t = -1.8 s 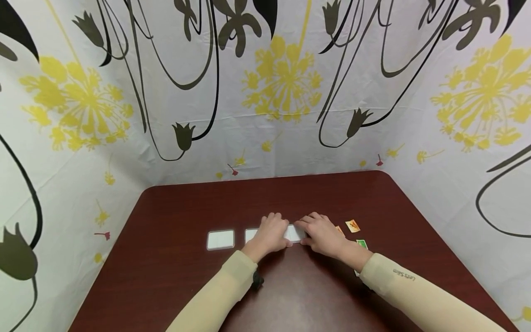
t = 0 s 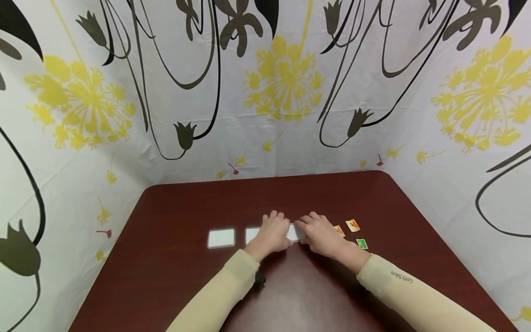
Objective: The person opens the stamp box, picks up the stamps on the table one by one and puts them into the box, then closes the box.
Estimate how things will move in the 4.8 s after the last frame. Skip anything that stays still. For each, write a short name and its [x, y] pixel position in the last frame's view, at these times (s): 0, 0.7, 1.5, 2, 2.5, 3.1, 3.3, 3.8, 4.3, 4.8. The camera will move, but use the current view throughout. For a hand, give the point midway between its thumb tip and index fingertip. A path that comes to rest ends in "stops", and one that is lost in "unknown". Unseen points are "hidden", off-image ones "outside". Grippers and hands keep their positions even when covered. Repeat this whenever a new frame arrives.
clear plastic box lid: [295, 232] [294, 232] [293, 231] [293, 228] [291, 222] [287, 206] stops
left hand: [295, 238] [295, 236] [295, 236] [296, 232] [292, 225] [287, 209] stops
right hand: [303, 232] [302, 232] [303, 232] [304, 228] [303, 223] [299, 207] stops

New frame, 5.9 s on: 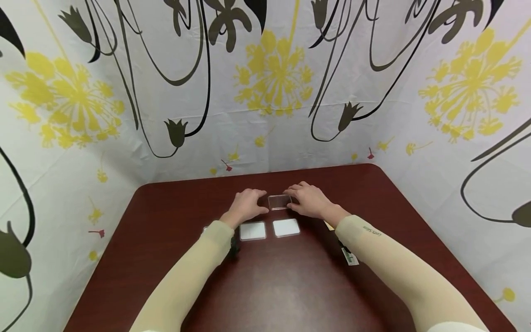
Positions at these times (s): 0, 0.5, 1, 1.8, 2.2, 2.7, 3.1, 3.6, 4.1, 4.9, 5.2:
clear plastic box lid: [252, 231] [252, 231] [252, 231] [252, 231] [252, 229] [251, 230] [251, 230] [250, 230] [250, 230] [250, 213] [250, 207]
left hand: [272, 201] [263, 206] [253, 215] [250, 229] [251, 231] [251, 235] [251, 234] [250, 234] [251, 233] [244, 225] [248, 230]
right hand: [290, 199] [281, 202] [271, 211] [262, 229] [262, 231] [263, 232] [263, 232] [263, 232] [262, 231] [262, 213] [262, 207]

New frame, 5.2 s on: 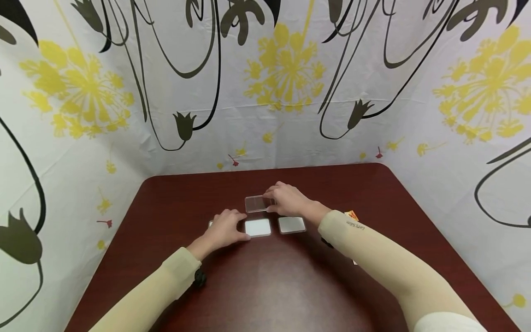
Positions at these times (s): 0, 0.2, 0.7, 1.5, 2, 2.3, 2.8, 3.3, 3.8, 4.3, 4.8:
left hand: [254, 227] [255, 227] [255, 228] [255, 229] [255, 229] [253, 226] [245, 219] [234, 223] [224, 230] stops
right hand: [269, 204] [269, 201] [268, 201] [269, 203] [269, 203] [268, 203] [265, 201] [254, 209] [244, 221] [236, 229] [236, 231]

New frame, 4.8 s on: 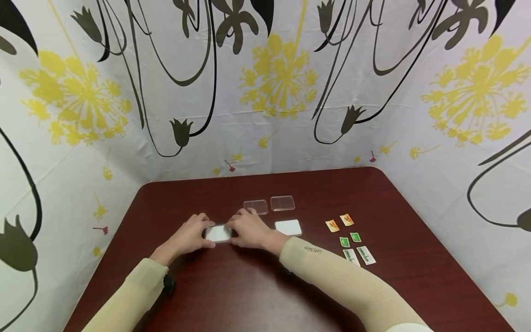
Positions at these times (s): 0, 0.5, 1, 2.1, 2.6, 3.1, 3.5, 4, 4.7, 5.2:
clear plastic box lid: [217, 233] [218, 233] [219, 233] [218, 230] [218, 217] [220, 202] [221, 201] [222, 209] stops
left hand: [221, 234] [221, 235] [220, 236] [220, 232] [220, 219] [222, 203] [221, 202] [224, 209] stops
right hand: [232, 236] [232, 237] [233, 237] [229, 229] [232, 219] [234, 202] [233, 201] [234, 208] [235, 210] [243, 207]

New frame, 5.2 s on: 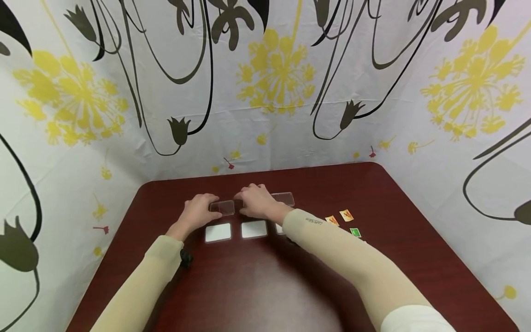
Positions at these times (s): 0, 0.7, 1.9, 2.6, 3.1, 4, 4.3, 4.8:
orange stamp: [347, 215] [347, 215] [347, 215] [347, 215] [345, 215] [345, 212] [341, 209] [332, 204]
left hand: [225, 206] [261, 218] [285, 226] stops
right hand: [242, 205] [276, 207] [335, 212] [348, 214] [348, 216] [348, 212] [344, 208] [335, 203]

